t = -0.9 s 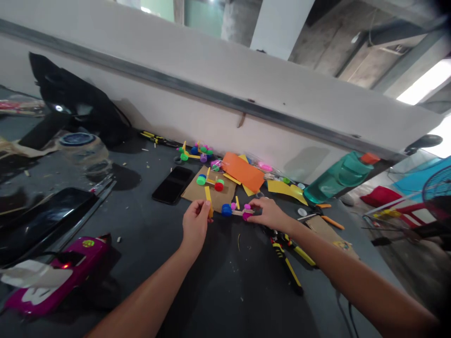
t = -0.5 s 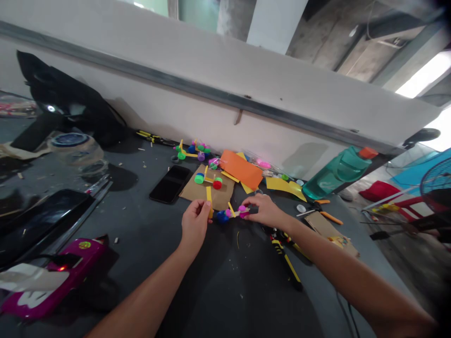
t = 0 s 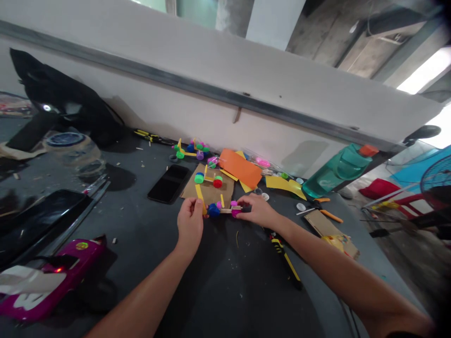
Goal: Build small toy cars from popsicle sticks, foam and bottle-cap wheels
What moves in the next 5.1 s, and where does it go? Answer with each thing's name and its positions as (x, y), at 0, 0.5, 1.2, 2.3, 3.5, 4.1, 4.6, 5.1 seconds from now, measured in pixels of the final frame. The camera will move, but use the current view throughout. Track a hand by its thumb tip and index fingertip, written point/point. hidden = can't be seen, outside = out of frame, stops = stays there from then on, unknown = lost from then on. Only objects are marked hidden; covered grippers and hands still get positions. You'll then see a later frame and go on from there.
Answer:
toy car with blue and pink wheels: (225, 209) (225, 211) (228, 215) stops
yellow foam strip: (199, 193) (197, 187) (213, 198) stops
yellow hot glue gun: (336, 242) (348, 244) (368, 247) (244, 241) (247, 242) (248, 241) (250, 243) (253, 245)
left hand: (204, 200)/(204, 202) (196, 203)/(204, 198) (217, 221)/(217, 211) (218, 226)/(219, 215) stops
right hand: (237, 217)/(237, 207) (296, 216)/(296, 209) (346, 252)/(335, 248) (244, 244)/(237, 254) (248, 245)/(240, 260) (248, 244)/(240, 260) (249, 246)/(242, 260) (252, 252)/(243, 254)

